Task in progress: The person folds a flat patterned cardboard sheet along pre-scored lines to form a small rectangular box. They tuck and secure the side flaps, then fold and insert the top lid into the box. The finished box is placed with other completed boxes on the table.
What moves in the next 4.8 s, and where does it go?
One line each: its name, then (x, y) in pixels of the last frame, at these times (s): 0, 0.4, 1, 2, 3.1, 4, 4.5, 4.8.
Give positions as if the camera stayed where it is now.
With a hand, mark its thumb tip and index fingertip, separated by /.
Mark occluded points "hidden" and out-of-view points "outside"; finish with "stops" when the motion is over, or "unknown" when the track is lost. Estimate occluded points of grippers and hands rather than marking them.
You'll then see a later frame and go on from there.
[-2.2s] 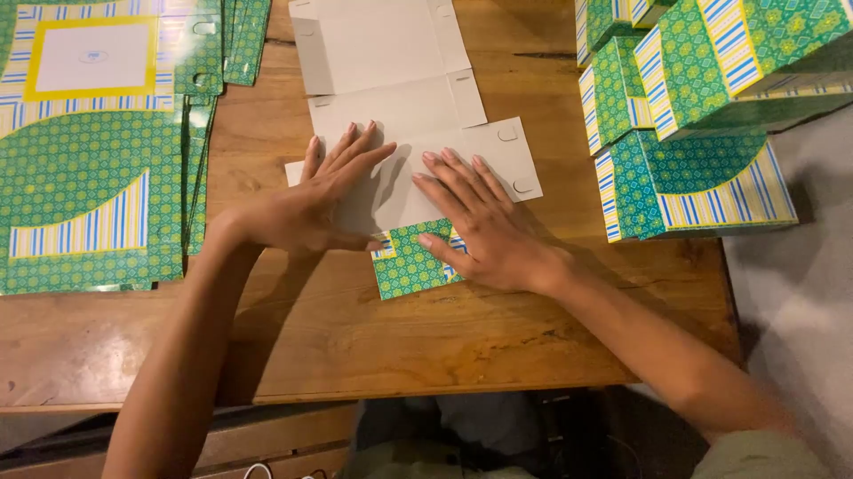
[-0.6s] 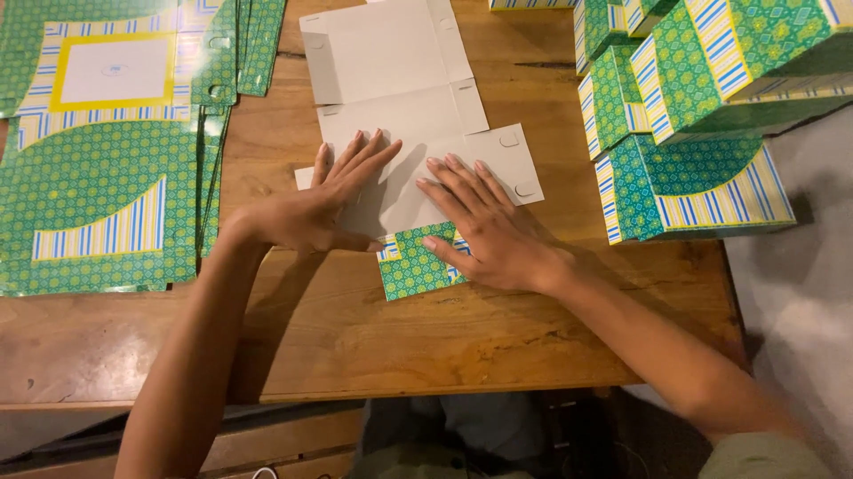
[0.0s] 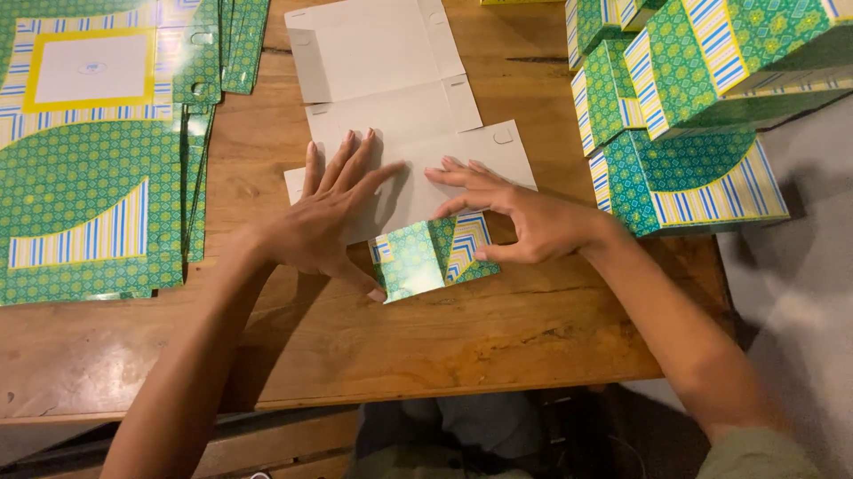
green patterned cardboard box blank: (400, 152) (401, 152) (406, 134) (394, 146) stops
left hand: (387, 304)/(404, 169) (352, 276)/(358, 249) (352, 236)/(335, 227) (358, 218)/(373, 168) (412, 244)/(416, 228) (422, 242)/(441, 210) (423, 243)/(438, 216) (418, 239)/(429, 221)
right hand: (476, 256)/(436, 223) (501, 217)/(497, 211) (526, 167)/(525, 139) (490, 178)/(484, 164) (456, 224)/(453, 188) (444, 248)/(439, 178) (444, 242)/(436, 179) (451, 202)/(444, 179)

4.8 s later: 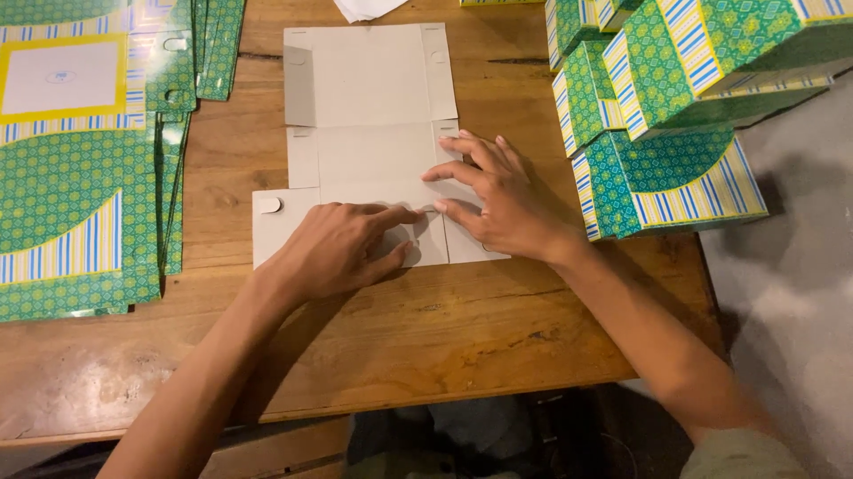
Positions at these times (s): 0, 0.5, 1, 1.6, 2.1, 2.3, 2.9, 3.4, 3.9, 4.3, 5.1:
left hand: (403, 245)/(414, 227) (404, 248)/(411, 226) (405, 248)/(412, 227) (401, 249)/(411, 225) (379, 198)/(389, 188) (355, 174)/(372, 179) (312, 227)/(314, 196) (320, 282)/(319, 183) (317, 229)/(315, 182) (317, 237)/(315, 186) (322, 231)/(318, 181)
right hand: (436, 206)/(428, 183) (437, 224)/(428, 183) (431, 268)/(422, 179) (437, 199)/(424, 182) (424, 237)/(402, 193) (391, 276)/(369, 230) stops

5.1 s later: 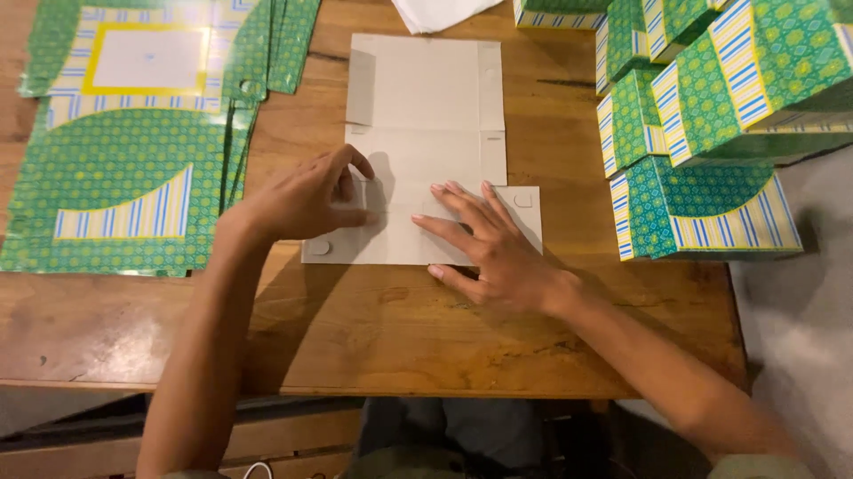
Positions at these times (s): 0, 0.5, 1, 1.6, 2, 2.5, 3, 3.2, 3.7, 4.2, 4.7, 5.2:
green patterned cardboard box blank: (424, 161) (437, 173) (439, 194) (452, 214) (446, 216) (448, 192) (449, 206) (450, 211) (474, 214) (462, 220) (435, 222) (403, 221)
left hand: (364, 222)/(365, 176) (420, 272)/(393, 163) (326, 268)/(373, 197) (336, 269)/(383, 242) (388, 273)/(414, 281) (421, 268)/(435, 203) (437, 283)/(439, 210) (437, 275)/(434, 219) (472, 299)/(474, 230) (474, 293)/(461, 255) (445, 293)/(463, 229) (326, 155)/(354, 104)
right hand: (430, 269)/(413, 222) (509, 235)/(514, 180) (550, 253)/(530, 230) (578, 255)/(562, 263) (515, 261)/(516, 270) (577, 176)/(551, 188) (554, 213)/(585, 155) (576, 204)/(601, 113) (615, 122)/(618, 84) (540, 166)/(526, 140) (509, 184)/(494, 159) (456, 242)/(446, 193)

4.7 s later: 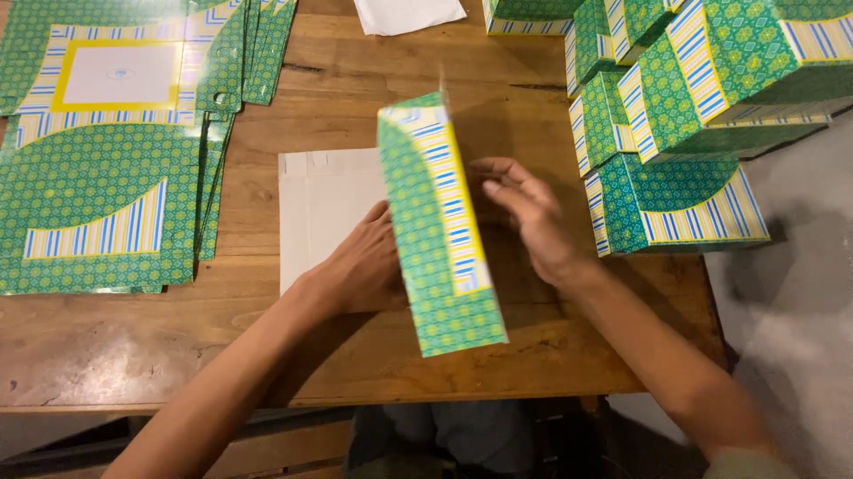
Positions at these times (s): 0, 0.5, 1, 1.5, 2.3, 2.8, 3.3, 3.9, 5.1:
green patterned cardboard box blank: (416, 226) (382, 226) (388, 234) (381, 232) (374, 228) stops
left hand: (429, 297)/(444, 232) (303, 162)/(328, 112) (429, 247)/(419, 174) (428, 246)/(417, 174) (423, 247)/(420, 176) (424, 252)/(426, 179) stops
right hand: (486, 185)/(471, 161) (437, 245)/(426, 197) (437, 246)/(432, 188) (432, 168)/(464, 118) (439, 265)/(461, 149) (439, 269)/(459, 151) (453, 179)/(469, 141) (449, 234)/(467, 136) (452, 184)/(466, 146)

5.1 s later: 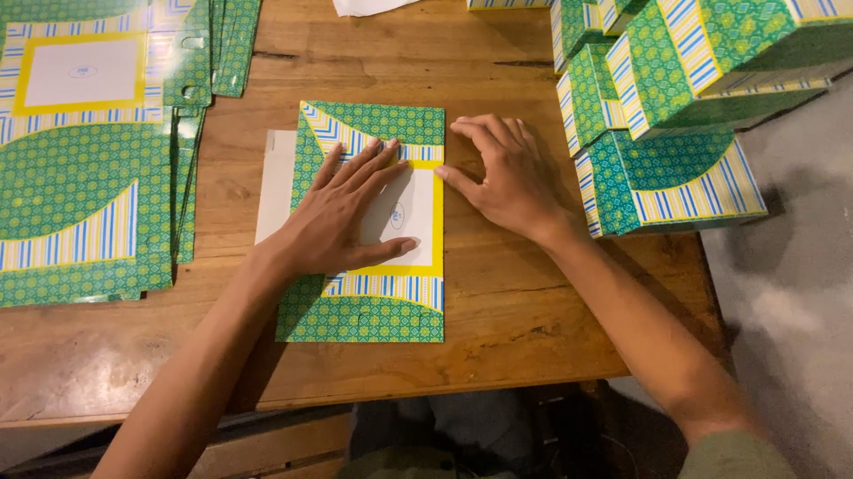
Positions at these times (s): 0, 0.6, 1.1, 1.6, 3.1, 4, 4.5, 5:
green patterned cardboard box blank: (360, 224) (362, 224) (357, 226) (354, 239) (376, 266) (393, 242) (428, 227) (433, 222)
left hand: (412, 249)/(410, 168) (412, 249)/(412, 168) (368, 202)/(361, 126) (342, 195)/(304, 114) (285, 208)/(269, 176) (358, 193)/(375, 155) (444, 298)/(453, 199) (359, 251)/(329, 137)
right hand: (439, 171)/(451, 130) (441, 210)/(447, 127) (429, 273)/(431, 157) (425, 264)/(411, 176) (421, 234)/(404, 188) (438, 189)/(420, 167) (508, 120)/(485, 102) (495, 172)/(472, 151)

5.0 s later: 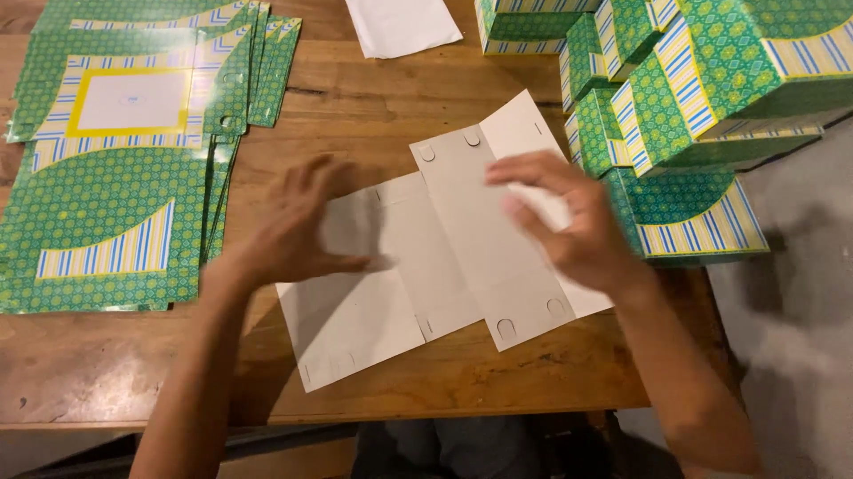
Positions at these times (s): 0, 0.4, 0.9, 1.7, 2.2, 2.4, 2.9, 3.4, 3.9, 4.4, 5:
green patterned cardboard box blank: (446, 246) (442, 245) (432, 248) (467, 255) stops
left hand: (374, 271)/(353, 166) (328, 288)/(292, 216) (306, 175)/(302, 153) (388, 232)/(387, 179) (379, 244)/(355, 148) (380, 271)/(361, 155) (386, 306)/(371, 161) (376, 236)/(358, 148) (379, 245)/(364, 156) (398, 310)/(394, 166) (382, 221)/(352, 141)
right hand: (505, 201)/(485, 182) (422, 279)/(406, 225) (413, 274)/(405, 222) (421, 264)/(411, 212) (419, 265)/(417, 210) (418, 265)/(422, 208) stops

